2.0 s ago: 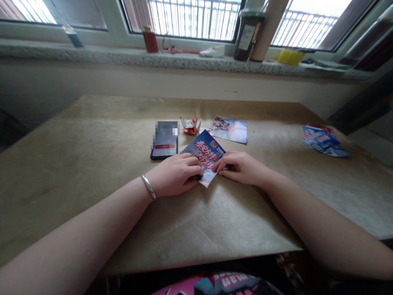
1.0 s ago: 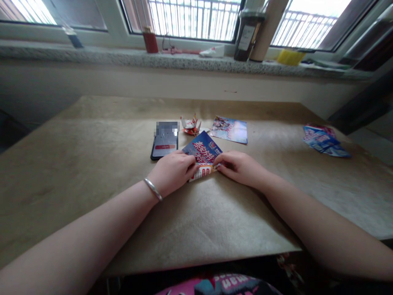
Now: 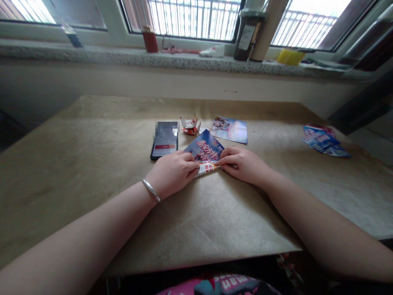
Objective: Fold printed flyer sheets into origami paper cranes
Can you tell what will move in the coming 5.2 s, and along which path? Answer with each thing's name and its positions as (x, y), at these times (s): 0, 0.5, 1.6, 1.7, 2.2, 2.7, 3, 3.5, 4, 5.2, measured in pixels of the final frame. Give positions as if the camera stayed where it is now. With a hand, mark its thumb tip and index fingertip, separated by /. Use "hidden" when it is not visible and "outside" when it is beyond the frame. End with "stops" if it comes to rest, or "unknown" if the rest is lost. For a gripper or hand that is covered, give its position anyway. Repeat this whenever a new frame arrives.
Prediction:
left hand: (198, 169)/(198, 171) (198, 168)/(195, 171) (200, 174)/(201, 168) (200, 174)/(201, 168) (201, 174)/(201, 167) (204, 178)/(207, 165) (203, 177)/(207, 166) (205, 178)/(208, 166) (209, 183)/(213, 166) (197, 170)/(202, 167)
right hand: (222, 166)/(216, 167) (220, 164)/(214, 164) (220, 167)/(212, 167) (220, 167)/(213, 166) (222, 165)/(217, 167) (223, 166)/(217, 167) (225, 166)/(220, 167) (229, 165)/(225, 167) (229, 162)/(224, 164) (228, 169)/(220, 169)

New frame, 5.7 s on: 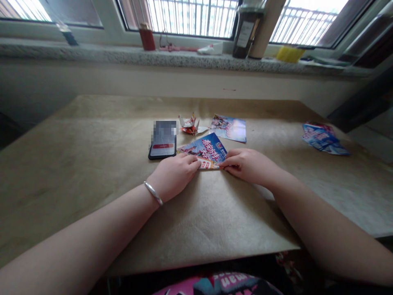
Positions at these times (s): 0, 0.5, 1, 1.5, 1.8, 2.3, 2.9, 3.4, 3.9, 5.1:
left hand: (196, 169)/(200, 166) (203, 174)/(206, 165) (211, 186)/(215, 166) (211, 187)/(217, 167) (211, 186)/(219, 168) (211, 187)/(218, 170) (210, 186)/(217, 170) stops
right hand: (227, 167)/(220, 169) (229, 166)/(223, 170) (230, 167)/(223, 170) (230, 167)/(222, 172) (227, 169)/(221, 172) (230, 169)/(227, 174) (241, 168)/(238, 174) (246, 168)/(242, 174) (248, 167)/(243, 172) (223, 171)/(224, 174)

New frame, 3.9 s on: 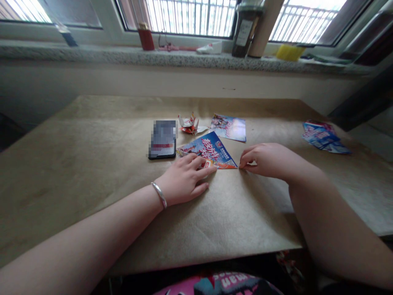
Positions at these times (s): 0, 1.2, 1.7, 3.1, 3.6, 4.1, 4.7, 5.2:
left hand: (209, 185)/(216, 169) (210, 182)/(217, 169) (203, 178)/(212, 170) (184, 170)/(190, 175) (180, 170)/(190, 176) (180, 170)/(189, 178) (191, 173)/(194, 174) (193, 176)/(199, 173)
right hand: (248, 166)/(243, 171) (223, 169)/(223, 173) (223, 170)/(225, 174) (224, 170)/(223, 174) (225, 170)/(224, 174) (225, 170)/(224, 174) (225, 170)/(224, 174) (236, 168)/(234, 172)

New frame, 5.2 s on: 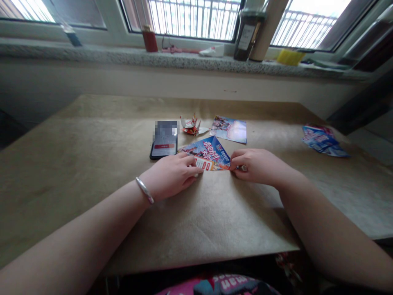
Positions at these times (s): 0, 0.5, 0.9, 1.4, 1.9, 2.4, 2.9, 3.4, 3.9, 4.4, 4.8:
blue and orange printed flyer sheet: (209, 155) (213, 157) (218, 165) (213, 162) (208, 159) (208, 159) (210, 162) (214, 162) stops
left hand: (195, 177)/(201, 174) (203, 189)/(210, 171) (204, 189)/(208, 175) (200, 183)/(206, 169) (201, 180)/(205, 168) (203, 180)/(207, 163) (199, 176)/(202, 168) (199, 173)/(201, 174) (202, 175)/(203, 174) (202, 172)/(205, 170) (201, 174)/(206, 176)
right hand: (236, 170)/(235, 173) (227, 163)/(221, 162) (226, 164)/(218, 160) (233, 166)/(221, 167) (226, 166)/(221, 168) (220, 177)/(213, 177) (226, 175)/(219, 176) (222, 177)/(219, 179) (220, 172)/(220, 173) (218, 170)/(221, 170) (217, 169)/(220, 168)

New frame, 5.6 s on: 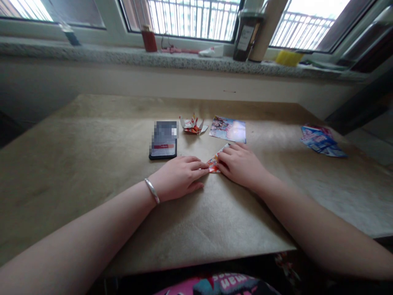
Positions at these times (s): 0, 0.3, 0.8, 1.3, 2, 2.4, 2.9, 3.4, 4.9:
blue and orange printed flyer sheet: (215, 162) (213, 165) (212, 165) (211, 166) (209, 168) (209, 168) (209, 169) (213, 166) (214, 156)
left hand: (204, 184)/(211, 171) (201, 181)/(208, 175) (201, 179)/(201, 177) (200, 178)/(198, 179) (200, 178)/(196, 179) (198, 178)/(197, 180) (197, 177)/(194, 180) (199, 179)/(204, 178) (198, 180)/(206, 176)
right hand: (217, 164)/(221, 164) (213, 166)/(217, 167) (214, 166)/(217, 167) (213, 165)/(217, 166) (209, 168)/(214, 167) (209, 168)/(214, 168) (209, 169)/(215, 169) (211, 172)/(210, 169) (215, 172)/(207, 175)

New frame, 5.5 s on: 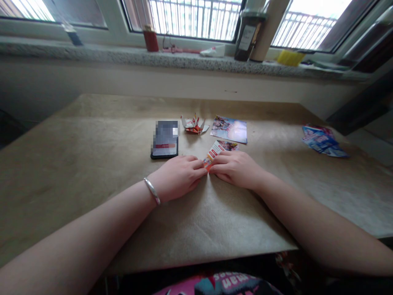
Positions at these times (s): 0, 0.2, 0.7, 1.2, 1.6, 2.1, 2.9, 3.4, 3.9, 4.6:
blue and orange printed flyer sheet: (216, 155) (216, 155) (217, 156) (219, 157) (220, 157) (220, 157) (220, 156) (216, 154) (217, 156) (210, 162)
left hand: (200, 179)/(205, 176) (201, 178)/(206, 175) (201, 178)/(207, 175) (201, 177)/(207, 175) (201, 178)/(206, 175) (201, 178)/(206, 176) (202, 177)/(207, 174) (203, 175)/(205, 175) (201, 178)/(200, 179) (204, 175)/(210, 169)
right hand: (214, 171)/(211, 173) (216, 170)/(214, 173) (227, 168)/(224, 171) (238, 166)/(234, 171) (243, 166)/(239, 170) (246, 164)/(242, 170) (239, 166)/(235, 167) (217, 171)/(213, 174) (220, 171)/(216, 175) (221, 171)/(216, 177)

